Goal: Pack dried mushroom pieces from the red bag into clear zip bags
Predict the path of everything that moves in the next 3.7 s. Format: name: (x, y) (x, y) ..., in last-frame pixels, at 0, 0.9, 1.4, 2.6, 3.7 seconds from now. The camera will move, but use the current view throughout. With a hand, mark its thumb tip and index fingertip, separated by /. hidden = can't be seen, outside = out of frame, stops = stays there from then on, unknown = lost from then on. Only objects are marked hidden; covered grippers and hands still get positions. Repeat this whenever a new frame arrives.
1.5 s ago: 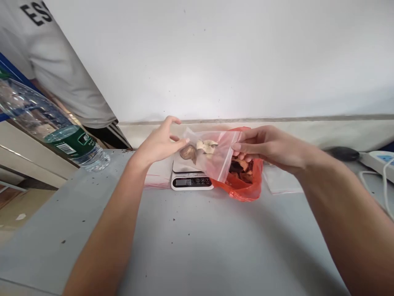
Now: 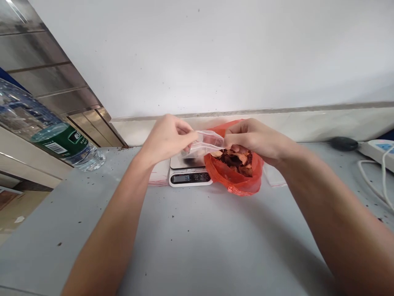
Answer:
clear zip bag: (202, 148) (221, 115) (234, 121) (231, 128) (227, 125)
left hand: (194, 141)/(190, 153) (196, 111)/(195, 112) (216, 112)/(208, 104) (215, 96)/(203, 117) (192, 98)/(196, 107)
right hand: (214, 150)/(240, 148) (224, 141)/(220, 86) (266, 147)/(281, 148) (253, 119)/(261, 116) (239, 130)/(263, 138)

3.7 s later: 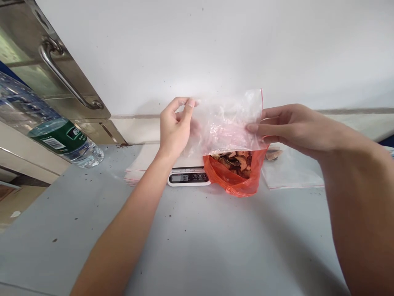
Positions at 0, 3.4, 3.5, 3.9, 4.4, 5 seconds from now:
clear zip bag: (291, 169) (277, 167) (264, 164) (221, 145) (217, 155) (212, 158)
right hand: (239, 131)/(263, 139) (260, 152)/(250, 127) (245, 151)/(248, 132) (240, 154)/(246, 155) (220, 156)/(232, 156) (220, 155)/(234, 159)

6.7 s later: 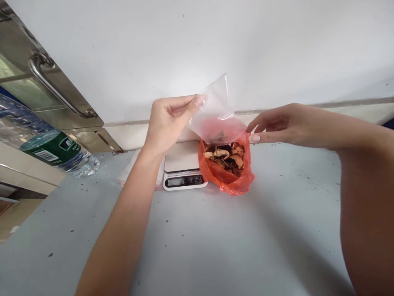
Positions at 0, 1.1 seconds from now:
clear zip bag: (215, 113) (220, 122)
right hand: (241, 140)/(248, 137) (239, 114)/(254, 114)

